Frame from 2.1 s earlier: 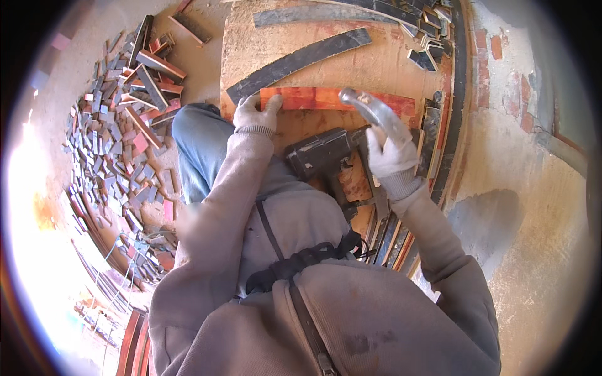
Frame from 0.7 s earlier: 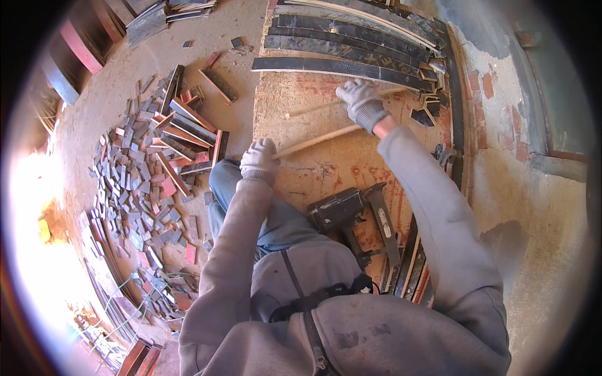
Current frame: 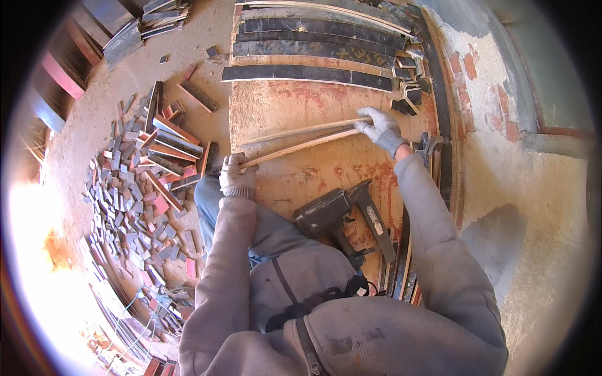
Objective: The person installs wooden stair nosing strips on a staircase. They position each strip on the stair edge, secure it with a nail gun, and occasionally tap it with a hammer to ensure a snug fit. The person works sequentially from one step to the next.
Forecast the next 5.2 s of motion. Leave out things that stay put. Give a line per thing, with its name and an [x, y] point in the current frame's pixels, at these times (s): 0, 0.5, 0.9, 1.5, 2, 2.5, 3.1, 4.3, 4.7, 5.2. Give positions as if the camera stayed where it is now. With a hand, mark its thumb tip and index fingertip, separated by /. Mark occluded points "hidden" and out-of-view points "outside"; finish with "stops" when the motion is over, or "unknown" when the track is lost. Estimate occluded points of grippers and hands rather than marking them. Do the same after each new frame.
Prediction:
worn gray wooden strip: [306, 130] [315, 114] [325, 156] [306, 154] [306, 166] [308, 168] [306, 165] [306, 163] [313, 160] [312, 160]
left hand: [255, 166]/[244, 160] [252, 164]/[243, 155] [241, 161]/[235, 163] [234, 165]/[235, 162] [239, 174]/[233, 172] [232, 177]/[227, 175] [240, 171]/[233, 171] [242, 163]/[234, 156] [309, 157]/[305, 152] [309, 158]/[301, 154]
right hand: [355, 125]/[359, 111] [380, 104]/[377, 104] [395, 133]/[389, 131] [371, 133]/[372, 128] [373, 153]/[374, 147] [372, 156]/[375, 150] [374, 154]/[376, 150] [369, 153]/[372, 152] [370, 153]/[373, 152] [327, 241]/[356, 214]

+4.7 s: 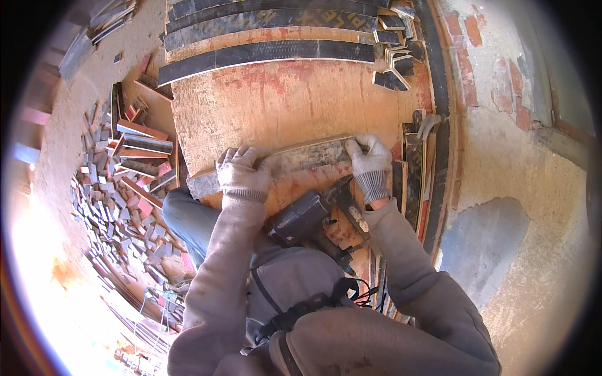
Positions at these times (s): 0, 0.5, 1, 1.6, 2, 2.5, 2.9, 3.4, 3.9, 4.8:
short black wooden strip: [273, 153] [275, 152] [276, 148] [272, 152] [272, 151] [269, 154] [263, 155] [310, 151] [317, 150] [321, 142]
worn gray wooden strip: [278, 164] [278, 163] [279, 161] [278, 164] [277, 163] [276, 164] [270, 166] [308, 169] [311, 169] [328, 153]
pneumatic nail gun: [306, 217] [307, 218] [405, 205] [409, 173] [394, 173] [373, 177] [367, 180] [373, 197] [357, 207] [341, 214]
left hand: [274, 158]/[269, 153] [274, 158]/[265, 155] [275, 159]/[265, 156] [274, 160]/[266, 157] [277, 160]/[267, 156] [277, 158]/[267, 155] [258, 157]/[242, 152] [246, 173]/[248, 178] [266, 176]/[265, 175] [263, 170]/[273, 177]
right hand: [350, 141]/[354, 138] [309, 240]/[338, 208] [379, 233]/[383, 232] [390, 208]/[394, 219] [376, 208]/[375, 222] [356, 216]/[353, 218] [354, 211]/[351, 216] [358, 228]/[359, 236] [344, 232]/[341, 237] [331, 244]/[329, 228]

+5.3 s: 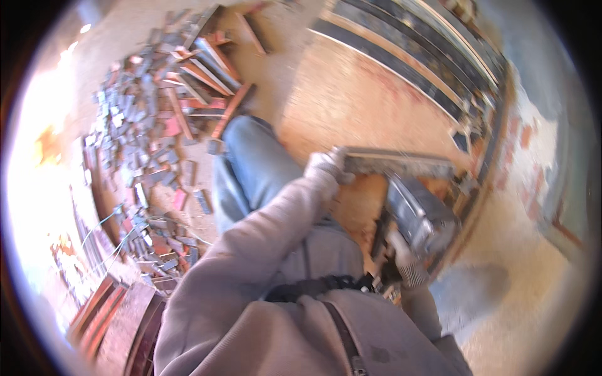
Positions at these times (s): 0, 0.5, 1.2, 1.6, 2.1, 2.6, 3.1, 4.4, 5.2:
worn gray wooden strip: [394, 166] [200, 54] hidden hidden hidden hidden hidden hidden hidden
pneumatic nail gun: [419, 217] [386, 217] [382, 195] [380, 202] [393, 197] stops
long black wooden strip: [392, 62] [392, 62] [392, 62] [392, 62] [392, 62] [392, 70] [386, 77] [383, 75] [385, 90]
black strip with yellow lettering: [404, 43] [404, 43] [404, 43] [404, 43] [404, 43] [404, 43] [404, 43] [363, 111] [376, 119]
left hand: [343, 144]/[345, 153] [224, 122]/[244, 131] [293, 142]/[290, 137] [280, 150]/[280, 145] [315, 113]/[313, 108] [295, 118]/[293, 112] [304, 112]/[299, 107] [296, 73]/[280, 59] [306, 81]/[272, 53]
right hand: [388, 238]/[390, 228] [367, 230]/[397, 213] [373, 203]/[397, 183] [374, 223]/[402, 205] [398, 211]/[411, 208] [423, 117]/[432, 101] [454, 127]/[452, 111] [421, 140]/[430, 130] [439, 146]/[445, 142]

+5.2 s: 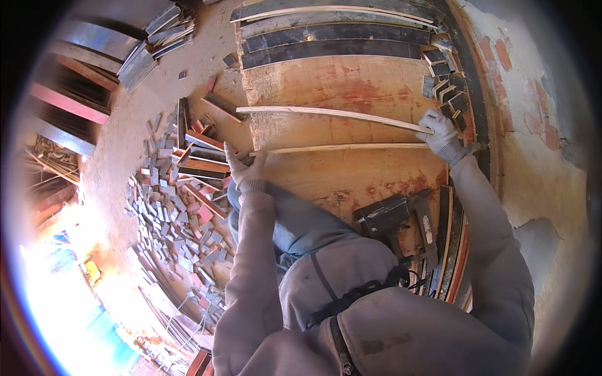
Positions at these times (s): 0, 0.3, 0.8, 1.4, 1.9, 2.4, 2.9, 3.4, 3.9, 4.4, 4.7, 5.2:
long black wooden strip: [337, 113] [333, 121] [330, 117] [333, 128] [336, 128] [339, 127] [337, 129] [346, 145] [346, 152] [332, 154] [333, 156] [350, 150]
black strip with yellow lettering: [341, 148] [343, 140] [352, 152] [346, 145] [341, 164] [345, 141] [340, 139] [350, 156] [348, 164] [343, 167] [345, 170] [353, 163]
left hand: [264, 153]/[227, 145] [260, 138]/[227, 121] [257, 133]/[235, 120] [251, 129]/[240, 122] [247, 115]/[238, 113] [236, 121]/[236, 120] [248, 129]/[247, 131] [263, 162]/[261, 161] [257, 170]/[252, 169] [237, 173]/[233, 169] [237, 174]/[232, 171] [353, 169]/[350, 144]
right hand: [418, 133]/[422, 126] [419, 136]/[418, 125] [431, 151]/[434, 158] [433, 160]/[437, 152] [444, 168]/[441, 160] [445, 144]/[441, 140] [436, 141]/[435, 139] [441, 148]/[442, 145] [436, 148]/[438, 142] [425, 150]/[427, 144] stops

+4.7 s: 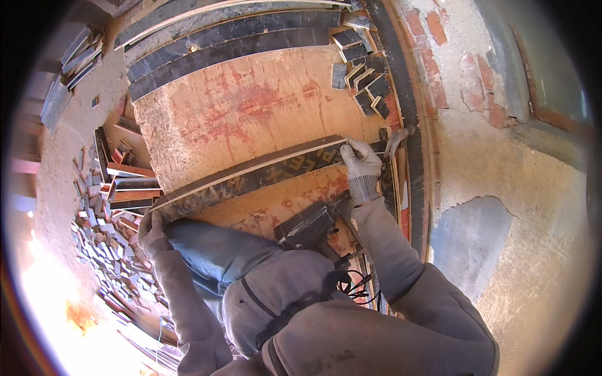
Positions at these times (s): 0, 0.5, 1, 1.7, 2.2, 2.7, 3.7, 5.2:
pneumatic nail gun: [310, 227] [310, 227] [310, 227] [310, 227] [310, 226] [408, 198] [407, 169] [359, 179]
long black wooden strip: [245, 167] [259, 161] [267, 158] [268, 156] [271, 154] [271, 154] [270, 154] [249, 159]
black strip with yellow lettering: [262, 178] [265, 174] [274, 172] [275, 170] [273, 167] [274, 168] [273, 168] [252, 171]
left hand: [155, 211]/[151, 208] [264, 185]/[254, 161] [264, 170]/[261, 162] [262, 167]/[260, 160] [263, 163]/[260, 159] [264, 163]/[260, 158] [265, 164]/[261, 160] [159, 191]/[154, 207]
right hand: [344, 146]/[346, 139] [345, 144]/[349, 139] [344, 146]/[347, 139] [347, 148]/[347, 142] [314, 251]/[341, 220] [382, 223]/[381, 230] [388, 200]/[387, 211] [349, 215]/[354, 227]

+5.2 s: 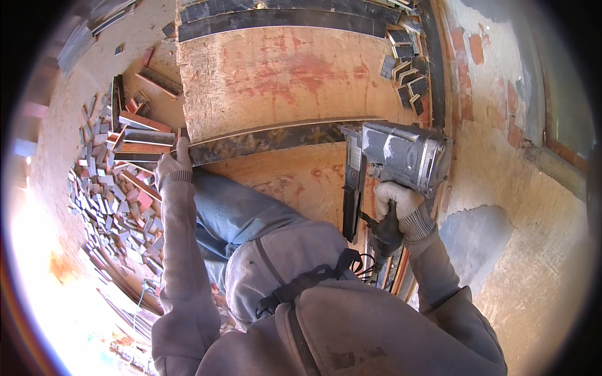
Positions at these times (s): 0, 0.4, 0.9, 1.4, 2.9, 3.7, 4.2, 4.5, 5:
pneumatic nail gun: [399, 159] [408, 167] [394, 166] [382, 173] [350, 189] [336, 190] [347, 204] [315, 209] [311, 209]
long black wooden strip: [282, 125] [310, 124] [311, 123] [320, 125] [336, 130] [337, 129] [302, 127] [180, 85] hidden
black strip with yellow lettering: [282, 138] [310, 139] [311, 139] [318, 142] [345, 138] [345, 137] [308, 146] [192, 92] hidden
left hand: [182, 139]/[171, 156] [213, 141]/[217, 145] [218, 142]/[220, 146] [231, 146]/[233, 151] [272, 164]/[269, 163] [268, 153]/[271, 158] [215, 155]/[222, 154] [128, 204]/[131, 190] [223, 164]/[217, 156]
right hand: [381, 191]/[385, 203] [385, 197]/[388, 209] [369, 193]/[368, 206] [361, 203]/[362, 217] [333, 220]/[335, 225] [321, 218]/[324, 221] [340, 218]/[344, 195] [322, 226]/[341, 194] [328, 40]/[338, 12]

